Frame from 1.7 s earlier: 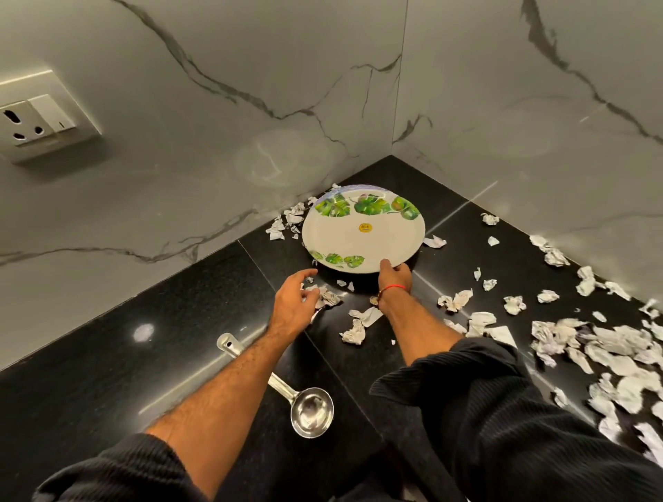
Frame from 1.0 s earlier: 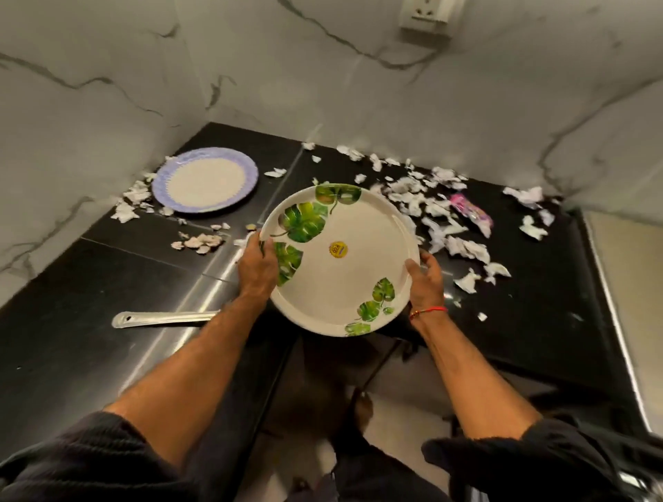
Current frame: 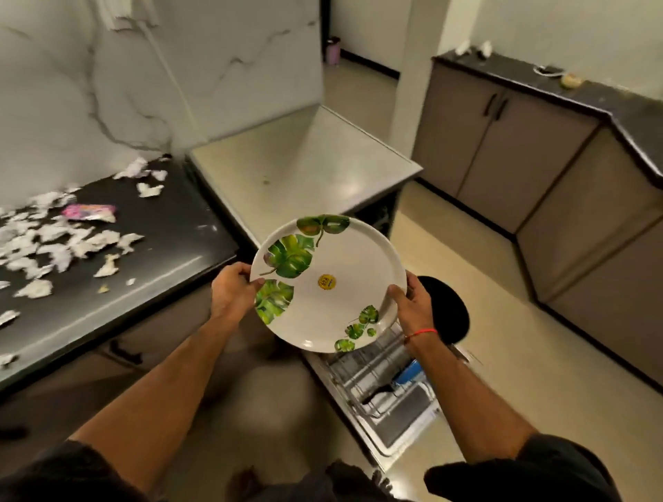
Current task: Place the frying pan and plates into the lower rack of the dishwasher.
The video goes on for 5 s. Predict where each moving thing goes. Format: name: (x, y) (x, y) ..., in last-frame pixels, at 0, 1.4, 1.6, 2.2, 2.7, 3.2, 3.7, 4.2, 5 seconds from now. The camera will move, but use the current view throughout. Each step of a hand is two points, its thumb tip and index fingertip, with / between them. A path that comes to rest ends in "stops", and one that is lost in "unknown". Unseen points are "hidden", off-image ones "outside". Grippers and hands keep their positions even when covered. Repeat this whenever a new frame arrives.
white plate with green leaf pattern: (327, 284) (427, 314) (422, 316) stops
right hand: (396, 292)/(398, 274) (457, 340)/(455, 330) (453, 346)/(451, 334) (443, 337)/(449, 326) (381, 329)/(375, 316) (165, 325)/(152, 315) outside outside outside

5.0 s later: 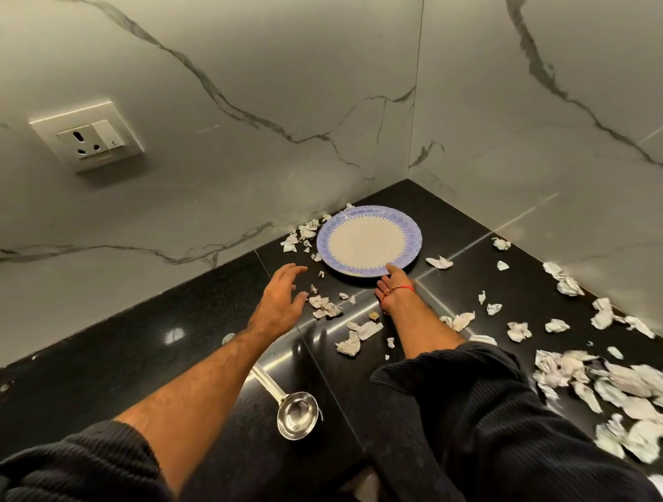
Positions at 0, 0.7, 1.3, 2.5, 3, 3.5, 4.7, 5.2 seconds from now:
white plate with purple rim: (369, 241) (366, 251) (397, 369) hidden hidden hidden hidden hidden
left hand: (304, 295)/(304, 269) (297, 297)/(295, 279) (323, 326)/(326, 330) unknown
right hand: (382, 264)/(381, 268) (397, 271)/(407, 269) (475, 415)/(481, 402) unknown

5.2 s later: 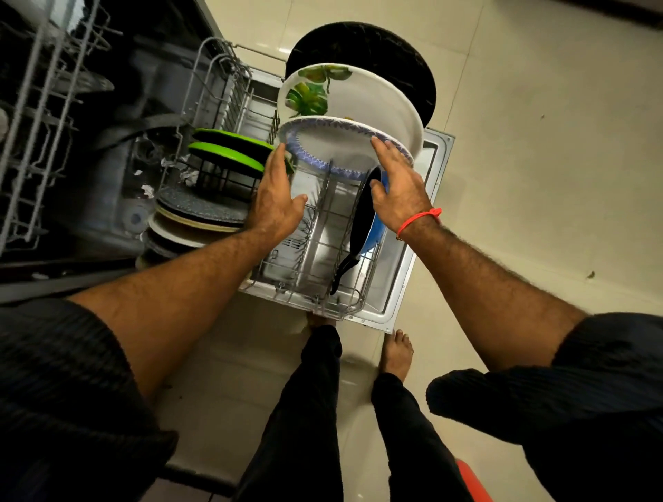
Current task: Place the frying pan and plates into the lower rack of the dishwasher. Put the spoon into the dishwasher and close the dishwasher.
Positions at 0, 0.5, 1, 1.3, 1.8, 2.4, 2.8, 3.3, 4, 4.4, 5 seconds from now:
steel ladle spoon: outside outside outside outside outside outside outside hidden outside (244, 259) (298, 220)
left hand: (302, 197)/(275, 143) (230, 324)/(128, 253) unknown
right hand: (378, 185)/(375, 141) (285, 306)/(244, 247) unknown

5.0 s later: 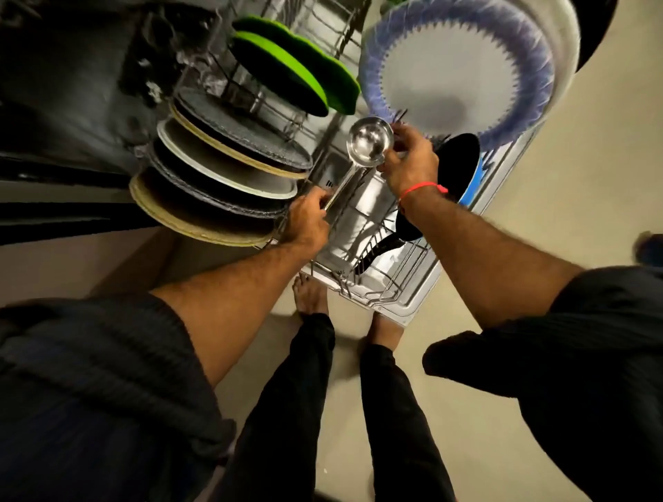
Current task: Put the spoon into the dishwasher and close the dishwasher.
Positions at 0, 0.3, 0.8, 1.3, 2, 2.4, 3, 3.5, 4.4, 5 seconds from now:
steel ladle spoon: (347, 178) (339, 178) (338, 174) (333, 186) stops
lower wire dishwasher rack: (337, 160) (337, 160) (337, 160) (337, 160) (362, 178) (343, 164) (262, 109) (179, 50) (134, 25) (140, 29)
left hand: (314, 213)/(325, 198) (316, 205)/(319, 192) (314, 214)/(309, 194) (380, 230)/(366, 209) (426, 278)/(341, 296) (411, 273)/(323, 278) (327, 226)/(236, 234) (235, 173)/(156, 194) (155, 127)/(149, 161) (153, 131)/(161, 160)
right hand: (383, 153)/(382, 134) (369, 165)/(365, 142) (378, 164)/(372, 135) (494, 165)/(476, 146) (463, 207)/(476, 161) (449, 197)/(458, 152) (365, 131)/(382, 92) (264, 66)/(285, 34) (177, 6)/outside (202, 32)/outside

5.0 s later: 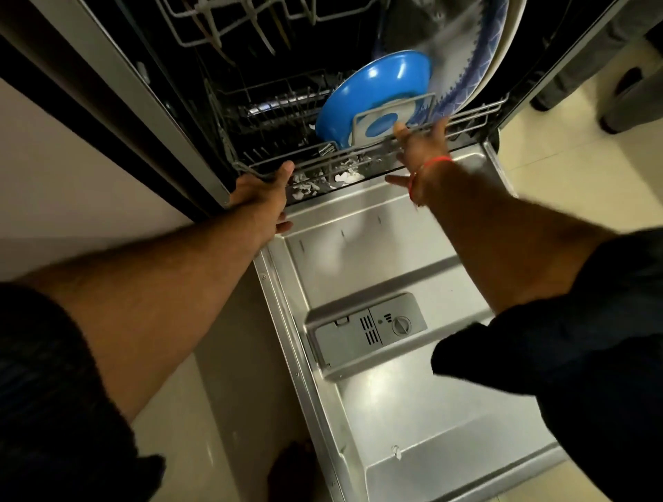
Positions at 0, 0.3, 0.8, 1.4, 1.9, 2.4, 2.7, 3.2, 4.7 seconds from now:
lower wire dishwasher rack: (342, 104) (347, 124) (347, 124) (347, 124) (347, 124) (347, 124) (347, 124) hidden hidden
steel dishwasher door: (404, 336) (404, 336) (404, 336) (408, 291) (415, 293) (492, 310) (535, 208) (518, 15) outside
left hand: (289, 163)/(271, 187) (317, 251)/(278, 246) (419, 469)/(376, 417) outside outside outside unknown
right hand: (394, 132)/(436, 123) (437, 238)/(463, 229) (536, 425)/(544, 401) (500, 476)/(492, 461) outside outside unknown

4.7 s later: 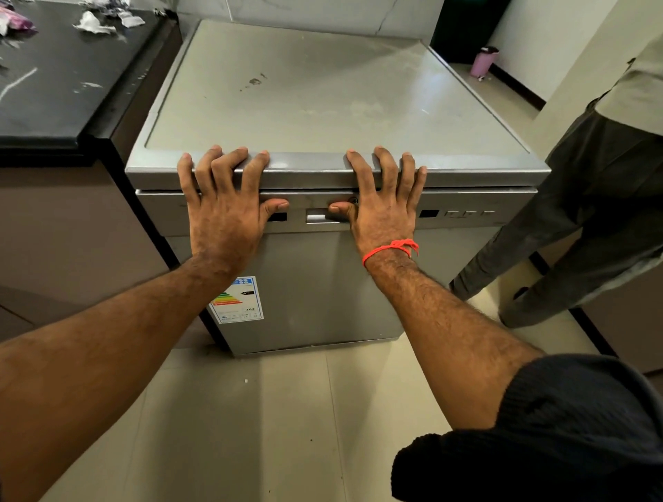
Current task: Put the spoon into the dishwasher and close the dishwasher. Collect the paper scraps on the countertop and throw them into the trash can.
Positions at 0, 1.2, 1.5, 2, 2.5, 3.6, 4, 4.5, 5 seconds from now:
steel dishwasher door: (326, 269) (309, 233) (309, 233) (309, 233) (309, 233) hidden hidden hidden hidden
left hand: (285, 196)/(253, 154) (239, 203)/(264, 146) (222, 178)/(247, 134) (161, 49)/(150, 15) outside outside outside outside outside
right hand: (330, 207)/(356, 155) (359, 180)/(353, 172) (339, 181)/(343, 160) (215, 42)/(218, 36) outside outside outside outside outside

